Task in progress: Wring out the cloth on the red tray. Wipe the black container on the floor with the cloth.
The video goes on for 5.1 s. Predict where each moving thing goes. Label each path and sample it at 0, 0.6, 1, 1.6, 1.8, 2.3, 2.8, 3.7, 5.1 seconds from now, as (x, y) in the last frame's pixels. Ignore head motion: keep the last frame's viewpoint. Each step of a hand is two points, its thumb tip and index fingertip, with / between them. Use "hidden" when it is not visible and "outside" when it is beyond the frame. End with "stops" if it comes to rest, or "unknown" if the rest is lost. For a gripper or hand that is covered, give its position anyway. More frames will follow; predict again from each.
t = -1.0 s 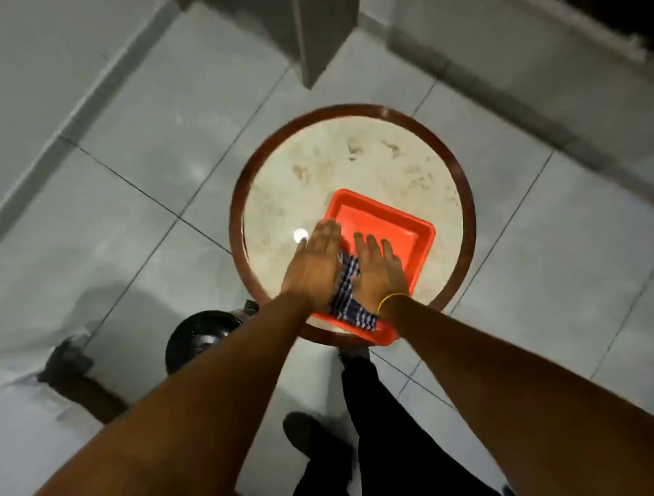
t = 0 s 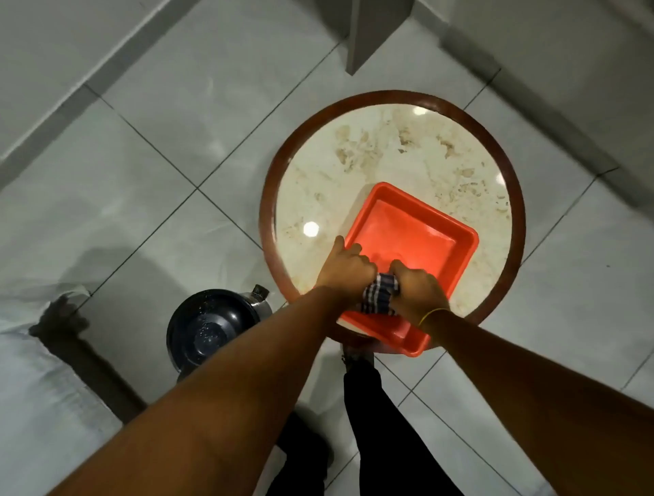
blue and white checkered cloth: (380, 294) (148, 242) (195, 327) (200, 332) (198, 334) (190, 344) (245, 319) (203, 340) (250, 340)
left hand: (359, 289)/(357, 281) (107, 267)/(117, 248) (196, 362)/(192, 348) (171, 371)/(182, 370) (174, 371)/(185, 373) (172, 371)/(181, 374) (176, 370)/(188, 374) (189, 361)/(186, 365) (181, 362)/(187, 370)
right hand: (392, 293)/(392, 280) (182, 238)/(163, 228) (225, 339)/(211, 332) (184, 337)/(181, 313) (181, 343)/(174, 321) (174, 357)/(163, 342) (236, 305)/(252, 291) (183, 358)/(180, 342) (240, 321)/(266, 309)

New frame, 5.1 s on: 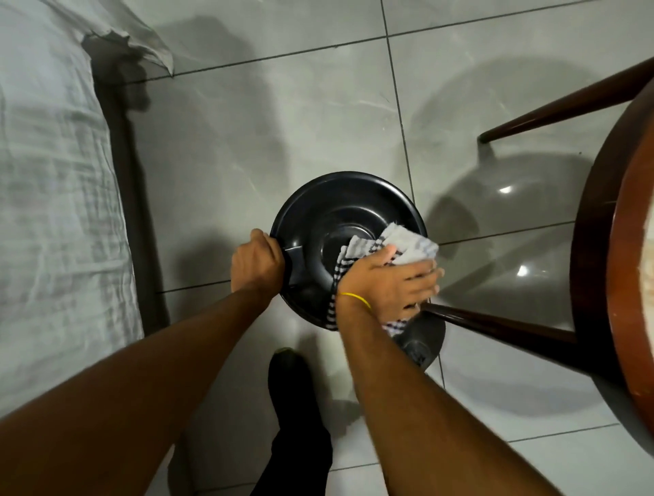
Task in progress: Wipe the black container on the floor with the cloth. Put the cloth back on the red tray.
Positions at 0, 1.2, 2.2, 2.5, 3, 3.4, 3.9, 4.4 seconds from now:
blue and white checkered cloth: (382, 276) (372, 276) (360, 297) (391, 299) (391, 234) (329, 226) (399, 230) (401, 242)
left hand: (265, 235)/(265, 250) (271, 229)/(268, 246) (280, 227)/(275, 244) (281, 226)/(276, 243) (282, 223)/(278, 242) (282, 232)/(277, 234) (276, 225)/(277, 245) (369, 194)/(384, 169)
right hand: (396, 240)/(434, 251) (358, 316)/(321, 287) (341, 336)/(307, 306) (376, 324)/(361, 281) (363, 209)/(389, 183) (286, 224)/(288, 205) (385, 194)/(414, 183) (442, 236)/(441, 239)

